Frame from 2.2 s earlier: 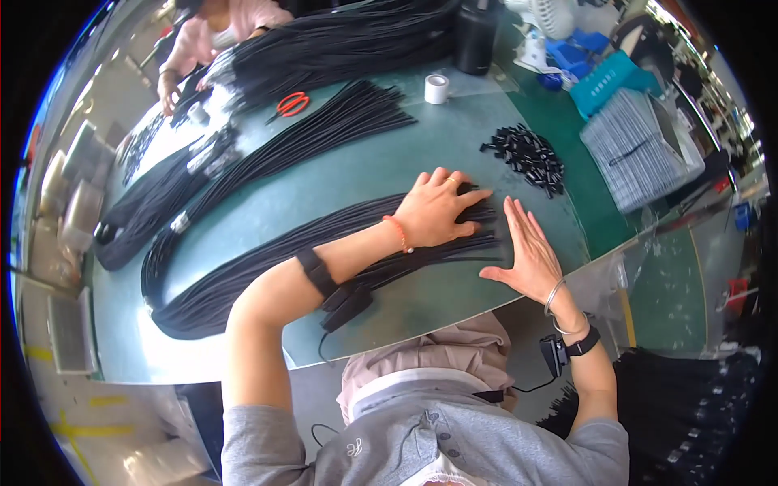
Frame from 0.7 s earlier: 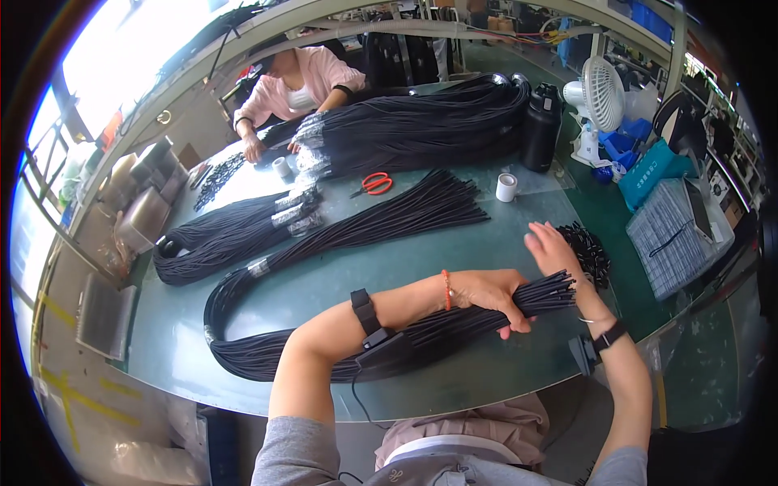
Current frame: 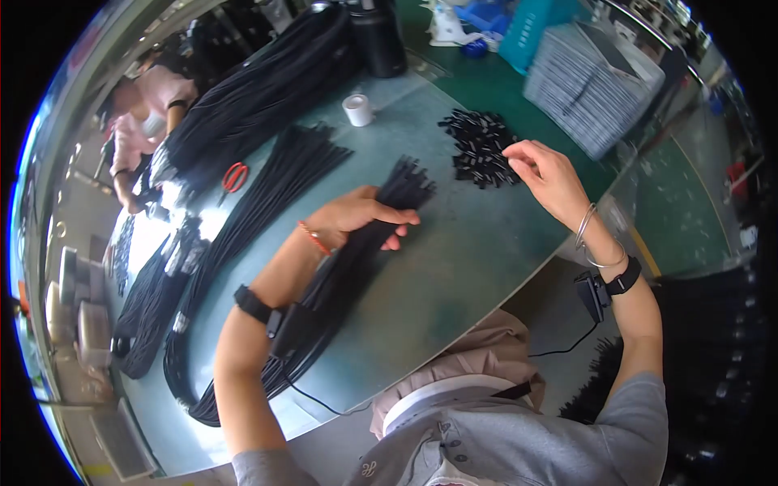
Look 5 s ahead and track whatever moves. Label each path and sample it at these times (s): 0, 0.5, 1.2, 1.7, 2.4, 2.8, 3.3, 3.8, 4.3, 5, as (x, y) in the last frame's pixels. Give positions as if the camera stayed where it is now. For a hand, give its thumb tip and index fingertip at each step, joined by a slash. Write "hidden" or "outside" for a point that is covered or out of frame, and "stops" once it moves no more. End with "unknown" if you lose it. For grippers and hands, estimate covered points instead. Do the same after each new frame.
bundle of long black cables: (350, 267) (368, 260) (379, 264) (371, 272) (384, 266) stops
small black plastic sleeve: hidden hidden (443, 200) (431, 237) (414, 288) stops
small black plastic sleeve: hidden hidden hidden hidden (470, 202) (443, 222) (404, 263) stops
small black plastic sleeve: hidden hidden hidden hidden hidden hidden (467, 196) (444, 202) (415, 263) (415, 263)
left hand: (415, 217)/(412, 223) (417, 213)/(413, 215) (425, 225)/(419, 217) (423, 227)/(420, 218) (433, 226)/(427, 222) (431, 227)/(427, 220) (430, 224)/(426, 221) (433, 226)/(429, 219) (429, 218)/(426, 220) (430, 219)/(426, 217)
right hand: (507, 175)/(504, 159) (479, 186)/(479, 172) (450, 203)/(438, 201) (437, 235)/(436, 228) (478, 204)/(477, 194) (449, 225)/(443, 216) (484, 193)/(481, 184) (457, 201)/(454, 194) (461, 192)/(463, 187) (456, 192)/(451, 187)

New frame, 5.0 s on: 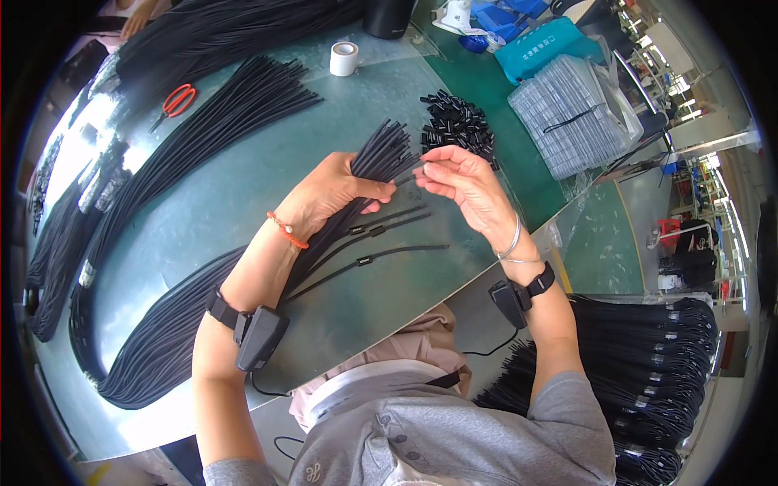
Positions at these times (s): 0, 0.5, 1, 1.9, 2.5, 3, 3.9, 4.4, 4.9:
small black plastic sleeve: (421, 163) (406, 179) (363, 235) hidden hidden hidden hidden hidden hidden
small black plastic sleeve: hidden hidden hidden hidden (419, 161) (360, 227) hidden hidden hidden
right hand: (429, 168)/(423, 161) (416, 177)/(414, 173) (429, 163)/(422, 152) (397, 209)/(396, 200) (427, 164)/(421, 157) (392, 210)/(391, 204) (434, 173)/(431, 162) (393, 209)/(393, 203) (434, 172)/(434, 164)

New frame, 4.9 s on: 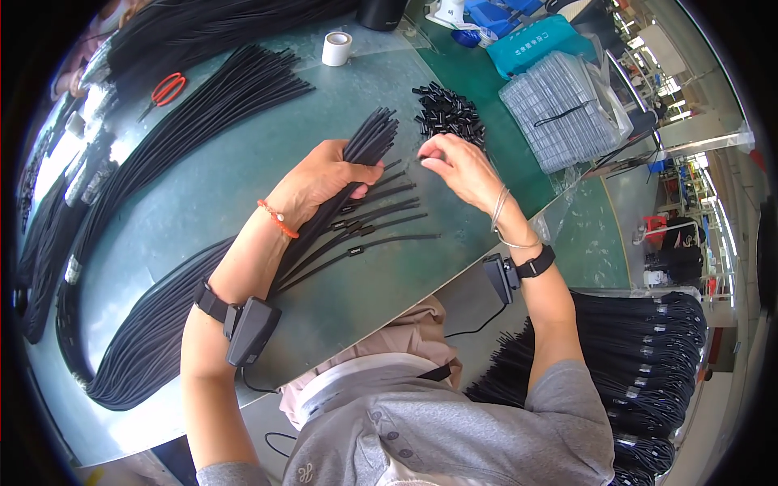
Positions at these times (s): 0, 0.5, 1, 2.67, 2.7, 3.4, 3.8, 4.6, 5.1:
small black plastic sleeve: (422, 157) (382, 178) hidden hidden hidden hidden hidden hidden hidden
small black plastic sleeve: hidden hidden hidden hidden hidden hidden (410, 146) (388, 162) hidden
left hand: (384, 175)/(378, 173) (382, 173)/(378, 165) (381, 160)/(375, 158) (382, 171)/(377, 166) (382, 171)/(377, 166) (379, 163)/(375, 159) stops
right hand: (425, 163)/(425, 156) (388, 182)/(391, 174) (427, 142)/(423, 133) (406, 153)/(402, 147) (407, 153)/(402, 147) (390, 194)/(376, 185) (422, 149)/(414, 143) (407, 166)/(398, 159) (436, 159)/(426, 147)

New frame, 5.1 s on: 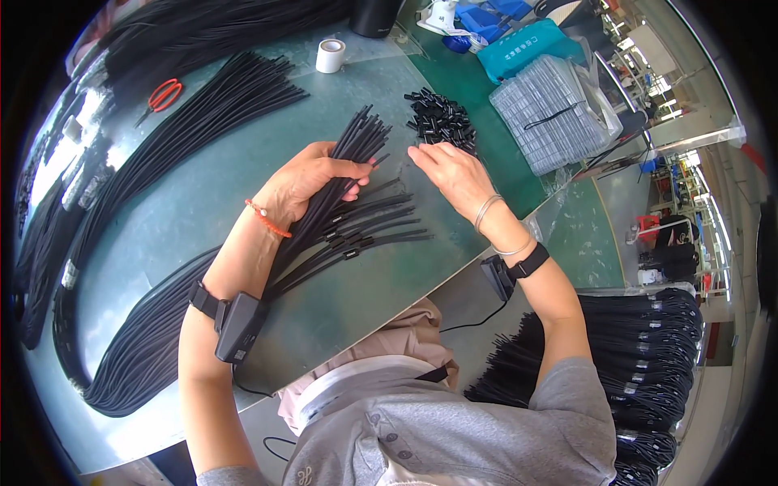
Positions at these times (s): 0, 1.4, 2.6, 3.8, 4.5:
bundle of long black cables: (316, 214) (314, 216) (313, 218) (302, 223) (316, 221)
left hand: (373, 169)/(371, 165) (368, 173)/(366, 169) (368, 180)/(363, 180) (365, 179)/(360, 177) (369, 189)/(366, 179)
right hand: (428, 163)/(418, 151) (424, 169)/(426, 162) (454, 167)/(458, 154) (397, 186)/(402, 181) (406, 167)/(403, 164)

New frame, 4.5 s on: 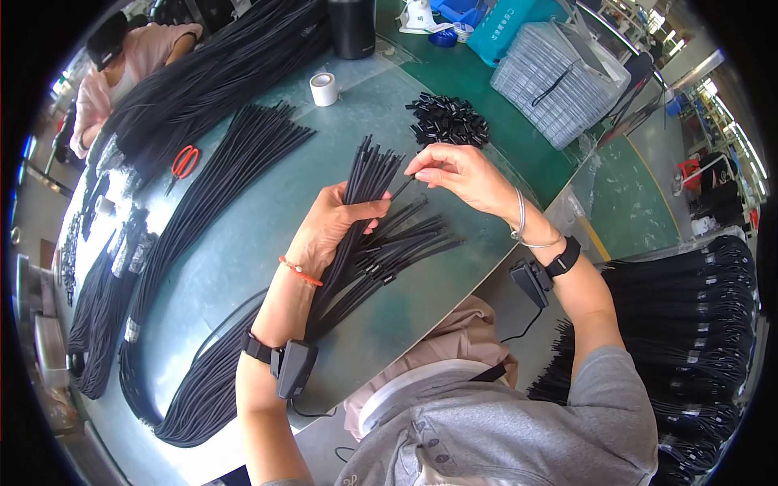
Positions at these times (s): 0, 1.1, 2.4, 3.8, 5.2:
small black plastic sleeve: (413, 175) (405, 161) hidden hidden hidden
left hand: (388, 207)/(385, 198) (384, 197)/(379, 194) (362, 176)/(365, 177) (380, 196)/(375, 190) (381, 199)/(375, 194)
right hand: (419, 178)/(416, 175) (414, 148)/(408, 150) (393, 239)/(393, 230) (419, 171)/(418, 162) (409, 168)/(408, 165)

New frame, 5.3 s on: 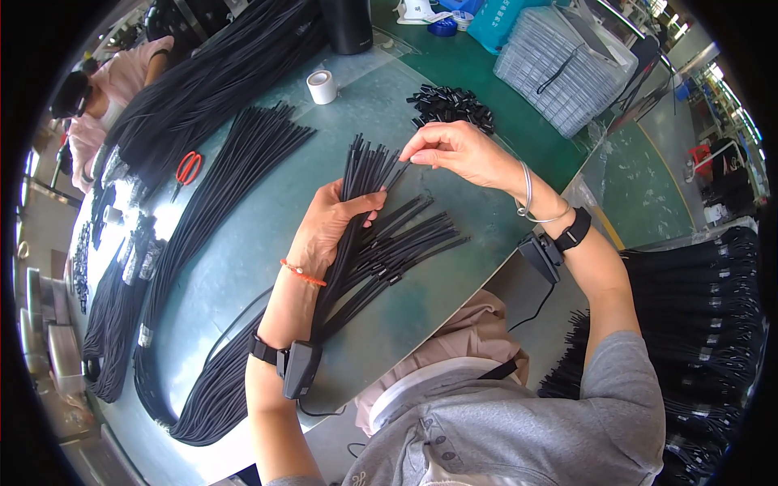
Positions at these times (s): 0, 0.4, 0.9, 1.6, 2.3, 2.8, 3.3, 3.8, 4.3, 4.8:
small black plastic sleeve: hidden hidden (404, 153) (399, 170) hidden hidden hidden hidden hidden hidden
right hand: (411, 164)/(410, 160) (401, 195)/(395, 189) (414, 147)/(404, 146) (407, 170)/(400, 169) (450, 156)/(451, 151) (452, 155)/(453, 150) (438, 174)/(434, 164) (409, 190)/(404, 183) (439, 162)/(433, 155) (414, 149)/(410, 149)

